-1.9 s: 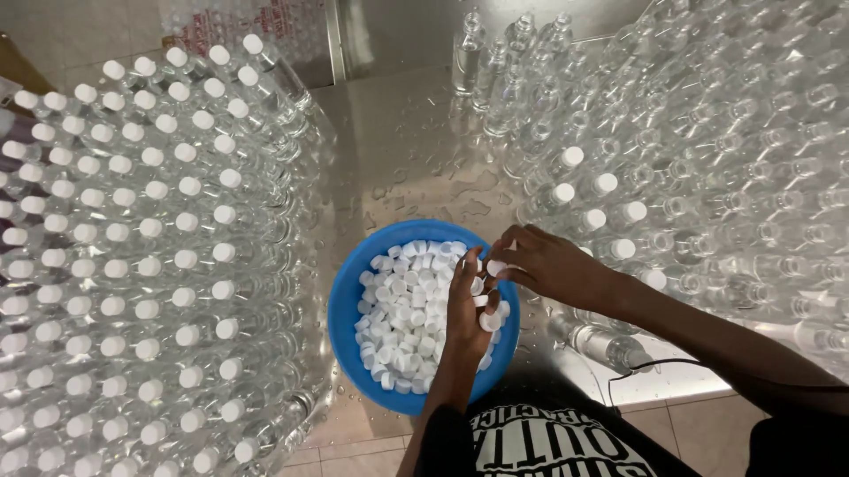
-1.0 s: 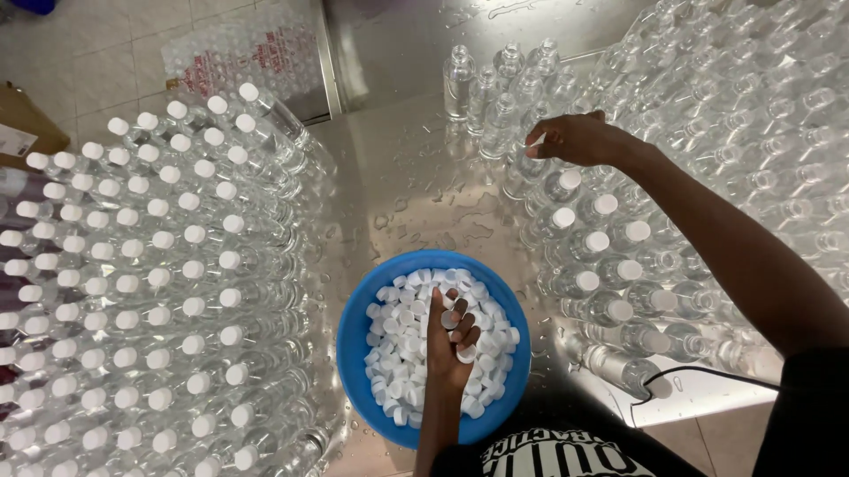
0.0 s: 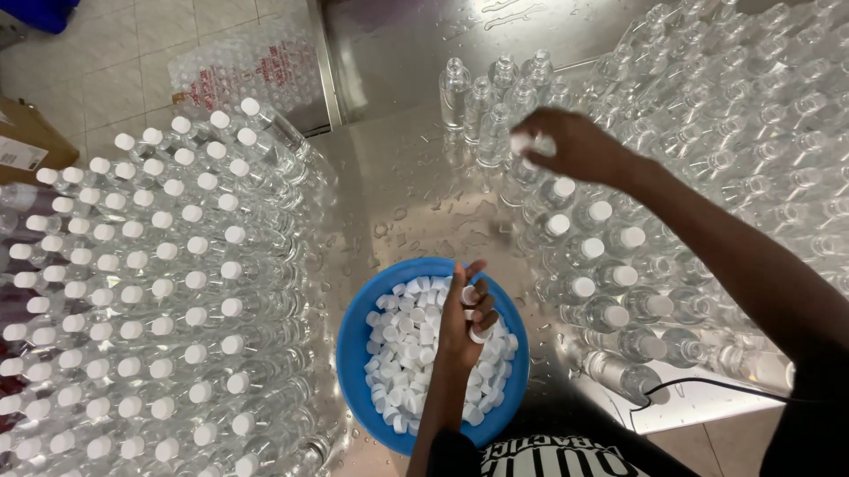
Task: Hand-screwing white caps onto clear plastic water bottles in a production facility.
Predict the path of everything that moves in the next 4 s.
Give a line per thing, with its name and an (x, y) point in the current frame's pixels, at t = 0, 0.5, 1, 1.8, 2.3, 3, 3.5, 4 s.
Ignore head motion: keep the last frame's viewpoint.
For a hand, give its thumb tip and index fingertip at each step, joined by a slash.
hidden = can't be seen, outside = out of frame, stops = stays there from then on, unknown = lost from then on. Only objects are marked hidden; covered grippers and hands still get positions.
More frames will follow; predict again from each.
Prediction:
handful of white caps: (474, 314) (461, 334) (479, 300) (463, 302) (454, 303) (482, 303) (467, 323) (462, 318)
white bottle cap: (520, 142) (527, 107) (543, 115) stops
white bottle cap: hidden hidden (474, 274) (496, 122) (503, 111) (511, 107) stops
white bottle cap: hidden hidden hidden (457, 287) (446, 289) (466, 257) (484, 87) (494, 92)
left hand: (459, 268)/(484, 266) (447, 309)/(458, 299) (470, 264)/(480, 253) (446, 258)/(462, 247) (434, 262)/(452, 256) (436, 243)/(483, 238) (428, 263)/(464, 254) (427, 261)/(458, 254)
right hand: (522, 157)/(515, 138) (523, 111)/(526, 103) (511, 148)/(508, 130) (494, 121)/(490, 116) (502, 109)/(494, 105) (476, 270)/(463, 253) (488, 87)/(476, 83) (492, 90)/(488, 86)

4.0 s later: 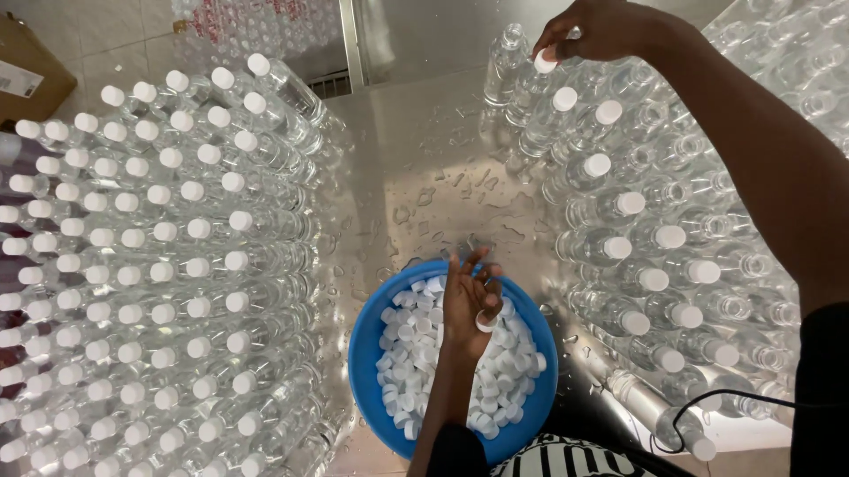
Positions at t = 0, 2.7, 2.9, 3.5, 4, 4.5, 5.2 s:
handful of white caps: hidden hidden hidden (436, 316) (440, 319) (423, 325) (507, 346)
white bottle cap: (545, 61) hidden hidden hidden hidden (665, 118) (665, 118)
white bottle cap: hidden hidden hidden hidden hidden (807, 403) (771, 376)
left hand: (451, 255)/(486, 250) (448, 317)/(443, 301) (446, 309)/(439, 301) (405, 298)/(419, 292) (404, 306)/(422, 301) (402, 307)/(418, 302) (485, 322)/(503, 324)

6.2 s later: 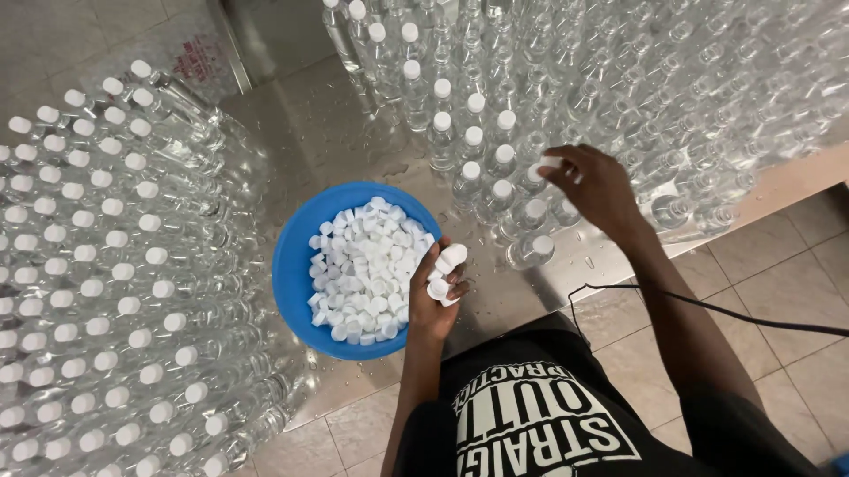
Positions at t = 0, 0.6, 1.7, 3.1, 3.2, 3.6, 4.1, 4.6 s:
handful of white caps: (446, 273) (437, 274) (457, 262) (471, 258) (468, 251) (452, 263) (462, 265) (473, 250)
white bottle cap: (549, 164) (570, 161) (554, 180) stops
white bottle cap: hidden hidden hidden (501, 193) (509, 150) (522, 150) (541, 165) (527, 157)
left hand: (430, 252)/(445, 243) (422, 252)/(433, 248) (444, 237)/(458, 233) (459, 223)/(471, 216) (457, 223)/(469, 219) (434, 239)/(445, 240) (443, 233)/(456, 236) (457, 213)/(470, 204)
right hand: (539, 176)/(544, 159) (567, 161)/(564, 162) (546, 159)/(544, 138) (504, 179)/(496, 176) (511, 156)/(507, 150) (523, 151)/(515, 146) (541, 161)/(535, 151) (490, 203)/(486, 193)

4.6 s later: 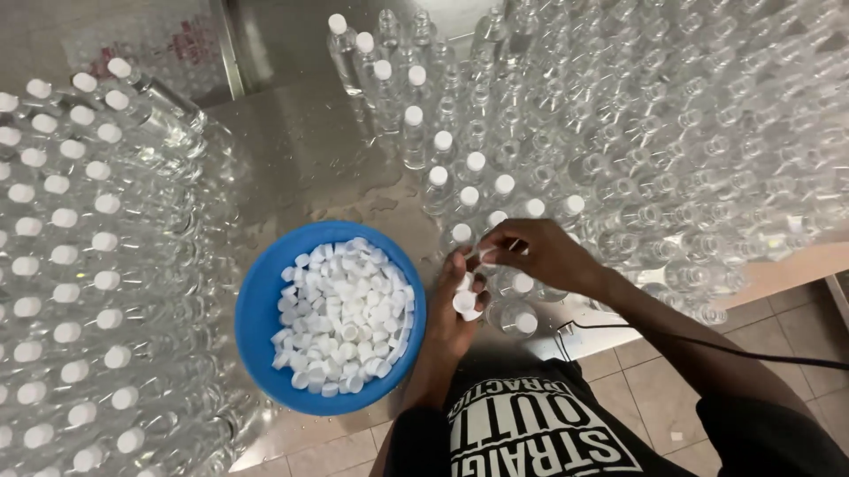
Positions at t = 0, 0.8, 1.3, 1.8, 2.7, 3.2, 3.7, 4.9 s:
handful of white caps: (466, 298) (443, 301) (466, 315) (428, 302) (440, 299) (453, 309) (418, 300) (442, 293)
white bottle cap: (486, 254) (544, 171) stops
white bottle cap: hidden hidden (473, 269) (538, 132) (540, 140) stops
white bottle cap: hidden hidden hidden hidden hidden (441, 296) (510, 151) (505, 143)
left hand: (455, 260)/(469, 251) (423, 261)/(441, 282) (452, 258)/(476, 283) (413, 264)/(428, 264) (420, 262)/(432, 265) (423, 259)/(444, 265) (405, 277)/(411, 273) (436, 264)/(438, 264)
right hand: (489, 255)/(485, 242) (545, 169)/(539, 166) (474, 262)/(462, 240) (536, 144)/(534, 124) (519, 171)/(520, 153) (450, 308)/(433, 289) (511, 146)/(504, 140) (454, 282)/(439, 248)

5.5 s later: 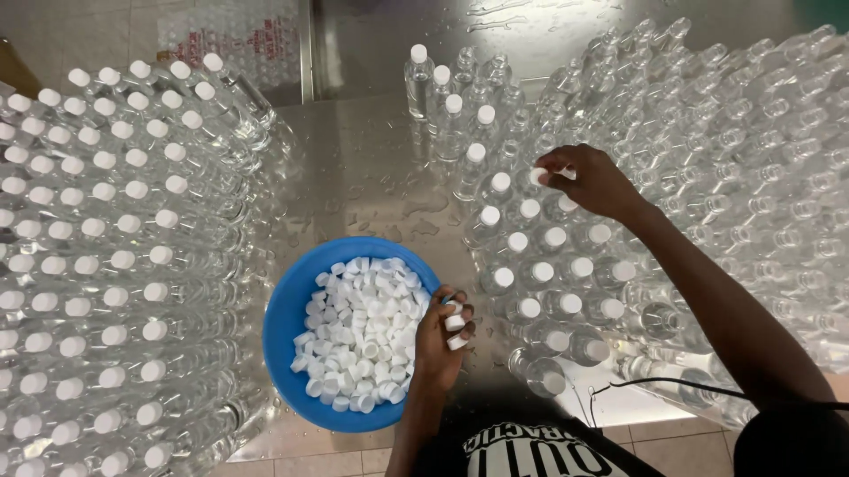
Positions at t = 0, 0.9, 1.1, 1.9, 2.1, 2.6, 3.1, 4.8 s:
handful of white caps: (455, 325) (457, 322) (464, 318) (434, 315) (427, 313) (450, 297) (470, 282) hidden
white bottle cap: hidden (457, 288) (470, 281) (575, 153) (575, 156) (575, 164) (578, 176) (578, 176)
white bottle cap: hidden hidden hidden hidden hidden (461, 298) (492, 268) (513, 157)
left hand: (449, 304)/(451, 292) (437, 282)/(467, 289) (447, 275)/(477, 287) (434, 311)/(435, 291) (422, 307)/(421, 294) (449, 302)/(448, 284) (468, 271)/(476, 273) (448, 295)/(460, 281)
right hand: (540, 183)/(536, 170) (545, 179)/(545, 165) (516, 224)/(511, 205) (568, 163)/(570, 147) (574, 152)/(572, 152) (575, 164)/(569, 161) (490, 287)/(479, 259) (537, 162)/(537, 141)

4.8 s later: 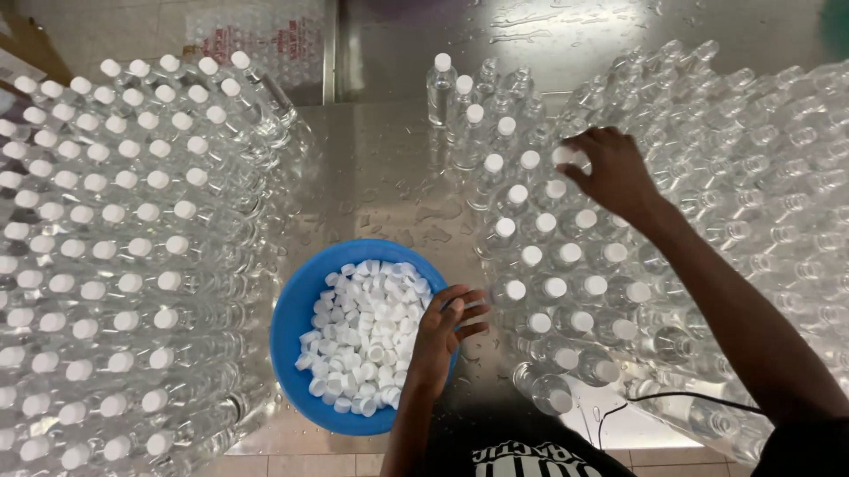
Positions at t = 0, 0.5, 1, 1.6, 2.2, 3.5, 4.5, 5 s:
handful of white caps: hidden hidden hidden (373, 320) (416, 329) (449, 302) (429, 301) (454, 292)
white bottle cap: hidden hidden hidden hidden (409, 287) (605, 166) stops
left hand: (456, 302)/(469, 289) (363, 332)/(348, 321) (427, 319)/(404, 293) (386, 306)/(384, 300) (393, 302)/(412, 298) (449, 289)/(443, 275) (429, 288)/(426, 276) (461, 283)/(454, 270)

